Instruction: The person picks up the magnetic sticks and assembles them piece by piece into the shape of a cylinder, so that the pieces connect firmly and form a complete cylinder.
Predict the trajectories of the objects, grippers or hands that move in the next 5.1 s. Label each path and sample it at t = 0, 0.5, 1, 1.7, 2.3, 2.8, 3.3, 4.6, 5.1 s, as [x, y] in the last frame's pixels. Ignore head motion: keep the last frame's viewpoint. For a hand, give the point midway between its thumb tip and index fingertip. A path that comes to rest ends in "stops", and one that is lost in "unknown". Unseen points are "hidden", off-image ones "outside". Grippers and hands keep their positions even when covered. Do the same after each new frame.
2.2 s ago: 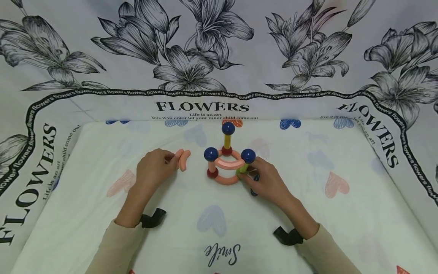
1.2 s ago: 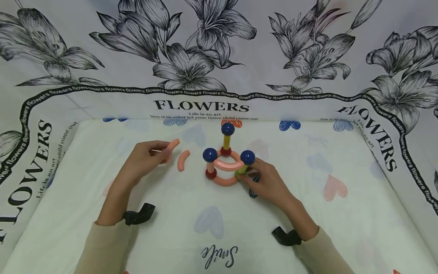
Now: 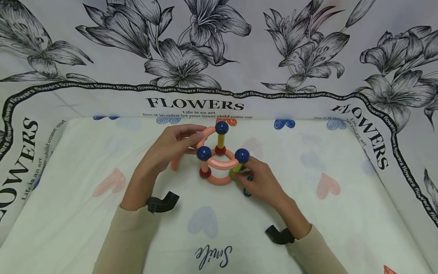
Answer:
curved pink magnetic stick: [205, 135] [206, 134] [205, 134] [204, 135] [203, 138] [203, 144] [204, 146] [208, 154] [209, 157]
left hand: [201, 133] [200, 132] [200, 135] [207, 152] [208, 156] [208, 155] [209, 154] [205, 154] [203, 159]
right hand: [227, 173] [227, 173] [227, 173] [227, 174] [228, 172] [233, 168] [231, 165] [236, 158] [238, 159]

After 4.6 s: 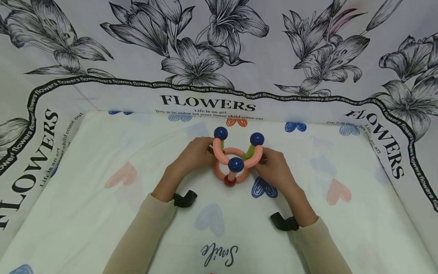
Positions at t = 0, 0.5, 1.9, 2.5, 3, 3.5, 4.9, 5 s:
curved pink magnetic stick: [218, 153] [219, 156] [228, 164] [237, 167] [242, 166] [248, 166] stops
left hand: [215, 153] [213, 157] [213, 164] [217, 170] [217, 174] [221, 177] [216, 172] [210, 166]
right hand: [246, 158] [248, 159] [235, 185] [241, 180] [243, 174] [247, 171] stops

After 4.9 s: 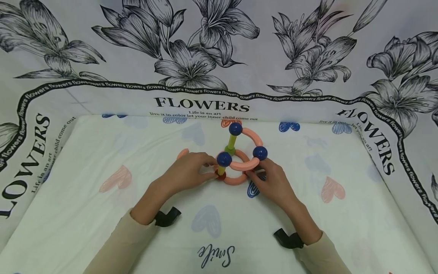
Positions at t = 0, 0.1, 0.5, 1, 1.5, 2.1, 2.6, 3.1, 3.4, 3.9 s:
curved pink magnetic stick: [181, 155] [181, 155] [181, 155] [183, 156] [183, 157] [184, 157] [182, 149] [202, 129] [209, 135] [216, 136]
left hand: [211, 172] [205, 167] [184, 151] [178, 153] [181, 157] [182, 156] [182, 146] [199, 126] [207, 131] [212, 130]

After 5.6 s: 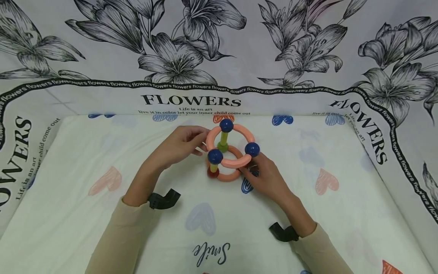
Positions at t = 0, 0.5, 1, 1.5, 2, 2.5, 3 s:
curved pink magnetic stick: [237, 163] [237, 163] [235, 163] [228, 159] stops
left hand: [205, 136] [202, 165] [212, 174] [209, 170] stops

